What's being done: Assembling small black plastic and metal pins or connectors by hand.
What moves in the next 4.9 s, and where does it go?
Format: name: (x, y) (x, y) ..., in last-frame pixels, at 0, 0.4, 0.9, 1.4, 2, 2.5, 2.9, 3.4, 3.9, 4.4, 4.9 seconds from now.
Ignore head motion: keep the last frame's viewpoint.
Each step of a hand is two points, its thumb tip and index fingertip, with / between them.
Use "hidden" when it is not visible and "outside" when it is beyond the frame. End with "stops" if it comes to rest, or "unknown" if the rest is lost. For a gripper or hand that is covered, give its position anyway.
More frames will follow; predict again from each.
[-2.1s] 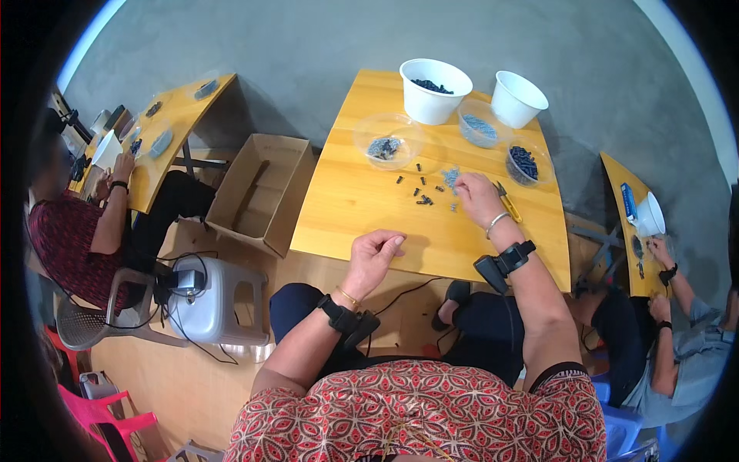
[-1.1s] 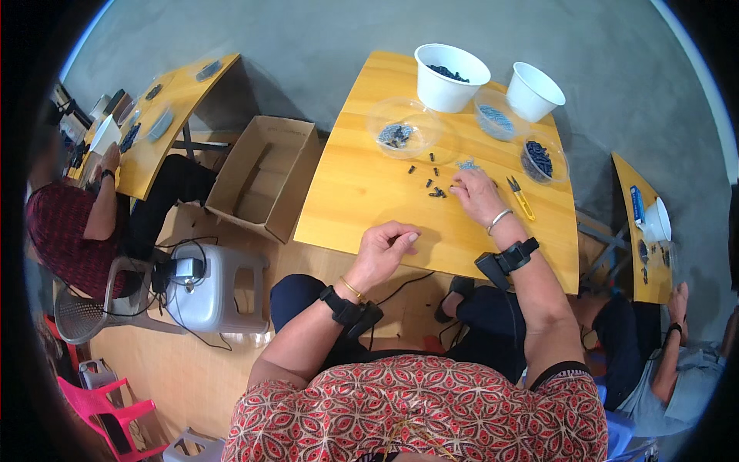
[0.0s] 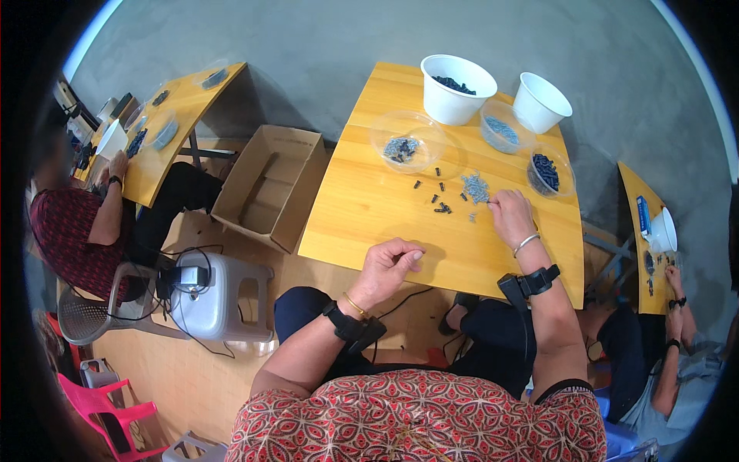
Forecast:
handful of dark plastic connectors: hidden hidden hidden hidden hidden (458, 72) (468, 75) (462, 131) (419, 200) (411, 212) (412, 219)
left hand: (416, 257)/(421, 255) (419, 257)/(424, 256) (389, 243)/(389, 238) (393, 257)/(392, 247) (394, 258)/(394, 248) (395, 258)/(396, 245) (399, 262)/(394, 229) (415, 260)/(370, 196) (427, 256)/(389, 192) (429, 255)/(406, 198) (432, 250)/(397, 190)
right hand: (490, 209)/(492, 207) (463, 199)/(465, 198) (524, 79)/(523, 78) (445, 79)/(448, 77) (440, 99)/(436, 93) (444, 74)/(450, 78) (453, 59)/(457, 65) (446, 103)/(448, 113) (403, 192)/(406, 190) (397, 205)/(400, 199) (410, 193)/(404, 191)

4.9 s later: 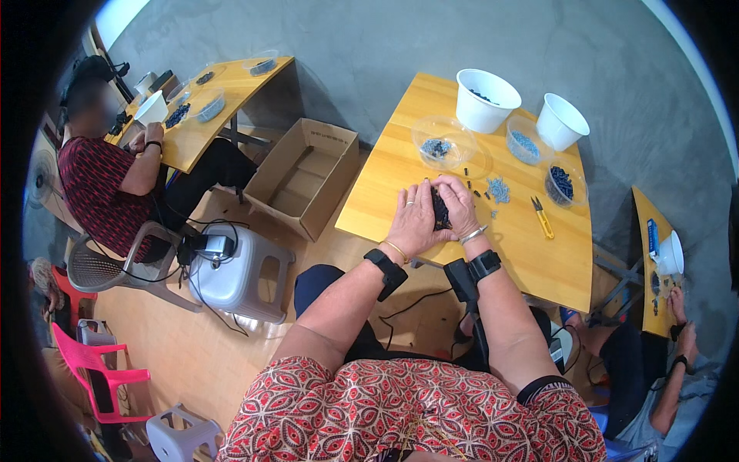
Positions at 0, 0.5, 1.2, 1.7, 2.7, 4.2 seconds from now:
left hand: (455, 241)/(428, 184) (455, 234)/(423, 182) (444, 223)/(418, 179) (444, 218)/(417, 176) (416, 175)/(403, 160) (446, 225)/(415, 177)
right hand: (440, 188)/(434, 186) (474, 178)/(454, 181) (513, 221)/(499, 224) (498, 217)/(488, 223) (497, 213)/(487, 219) (492, 227)/(486, 233)

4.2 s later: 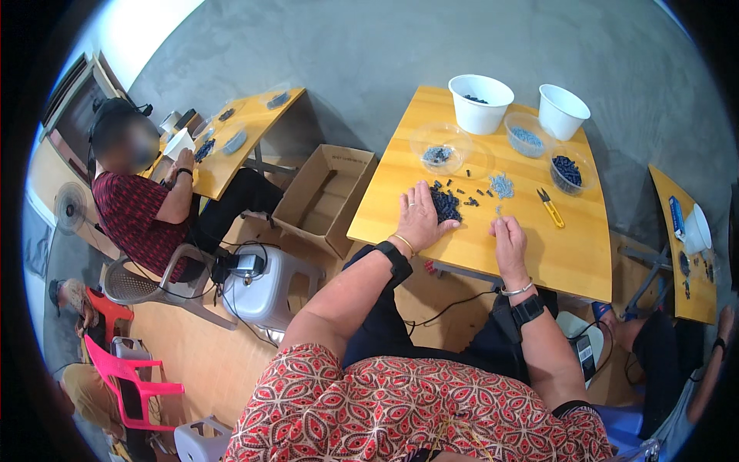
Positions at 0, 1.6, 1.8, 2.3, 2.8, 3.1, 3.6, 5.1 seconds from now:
left hand: (455, 228)/(421, 185) (437, 243)/(414, 202) (440, 241)/(416, 201) (443, 239)/(418, 201) (442, 239)/(419, 200) (440, 239)/(417, 201) (440, 240)/(417, 202) (413, 225)/(411, 221)
right hand: (497, 223)/(493, 230) (502, 215)/(503, 211) (500, 217)/(501, 212) (514, 210)/(515, 205) (526, 219)/(527, 214) (525, 219)/(524, 215) (503, 207)/(506, 208) (495, 235)/(494, 230)

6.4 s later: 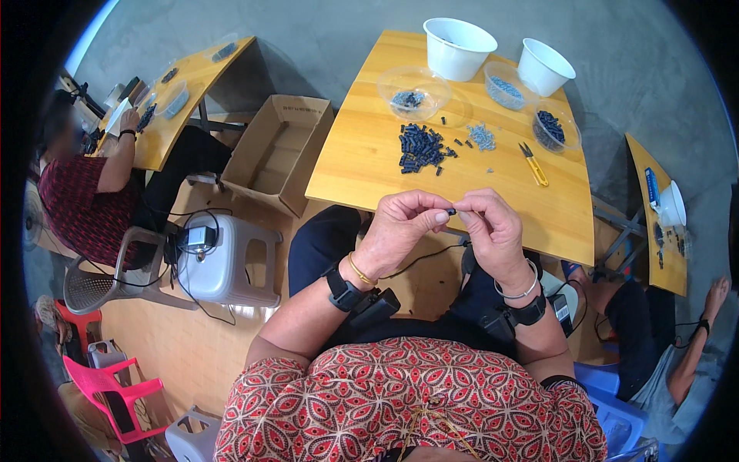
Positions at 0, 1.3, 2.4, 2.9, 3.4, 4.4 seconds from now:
small dark plastic connector: (450, 211) (444, 211) (426, 203) (430, 206) stops
left hand: (441, 216)/(447, 208) (436, 217)/(437, 214) (417, 208)/(420, 205) (422, 210)/(425, 209) (421, 210)/(428, 204) (426, 210)/(431, 207)
right hand: (464, 213)/(460, 208) (437, 239)/(449, 194) (478, 152)/(477, 148) (472, 150)/(473, 150) (451, 202)/(451, 195) (445, 215)/(448, 208)

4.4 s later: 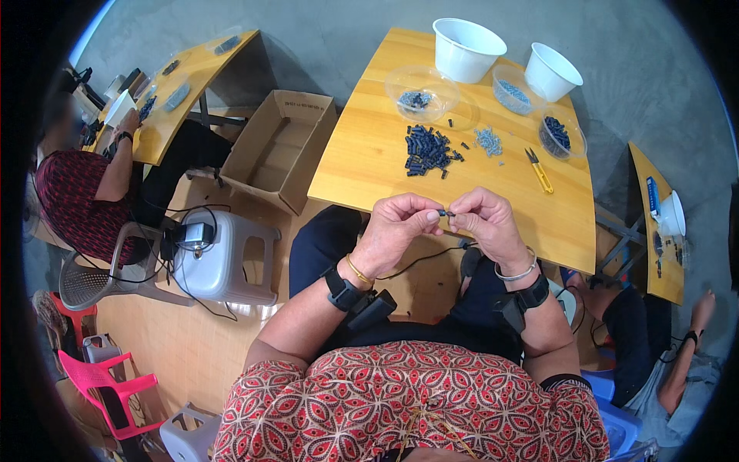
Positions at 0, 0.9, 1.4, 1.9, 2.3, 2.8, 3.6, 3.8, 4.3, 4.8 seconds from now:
small dark plastic connector: (441, 213) (442, 226) (437, 218) (442, 215) (448, 204) (449, 208) hidden hidden hidden (438, 190)
left hand: (433, 215)/(438, 212) (435, 226)/(440, 227) (424, 216)/(430, 215) (432, 216)/(439, 213) (441, 211)/(444, 205) (441, 215)/(443, 209) (439, 213)/(440, 215) (437, 216)/(435, 220) (434, 220)/(434, 222) (441, 196)/(436, 204)
right hand: (452, 220)/(455, 213) (446, 233)/(449, 233) (455, 223)/(450, 213) (450, 224)/(448, 221) (454, 215)/(455, 212) (460, 178)/(456, 176) (454, 174)/(449, 172) (451, 185)/(445, 186) (447, 189)/(445, 194) (460, 205)/(459, 195)

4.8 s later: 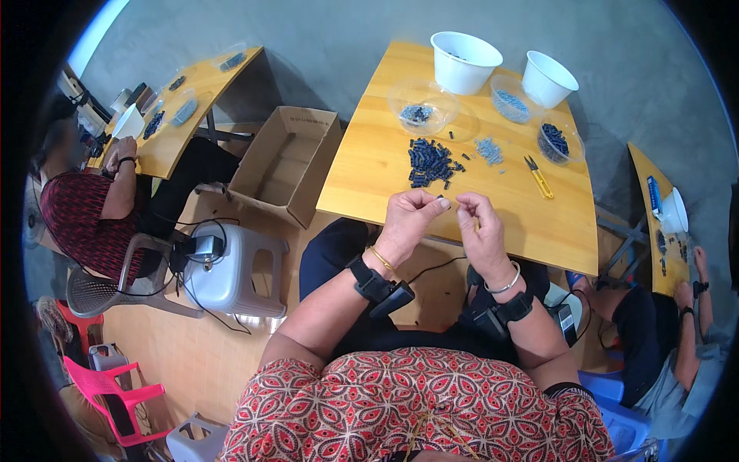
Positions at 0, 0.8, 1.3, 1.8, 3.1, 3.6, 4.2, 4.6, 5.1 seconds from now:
small dark plastic connector: (441, 199) (459, 212) (461, 213) (460, 215) hidden hidden hidden hidden hidden
small dark plastic connector: hidden hidden hidden hidden hidden (416, 188) (434, 223) (435, 206) (439, 206)
left hand: (444, 204)/(440, 212) (449, 215)/(449, 220) (450, 217)/(451, 223) (449, 219)/(450, 228) (402, 205)/(400, 203) (407, 202)/(403, 196) (435, 229)/(437, 227) (430, 211)/(432, 210) (435, 209)/(436, 209)
right hand: (463, 212)/(462, 202) (477, 215)/(476, 206) (471, 215)/(471, 210) (469, 222)/(467, 213) (440, 185)/(439, 179) (423, 190)/(423, 188) (442, 234)/(439, 225) (512, 180)/(512, 177) (508, 176)/(509, 174)

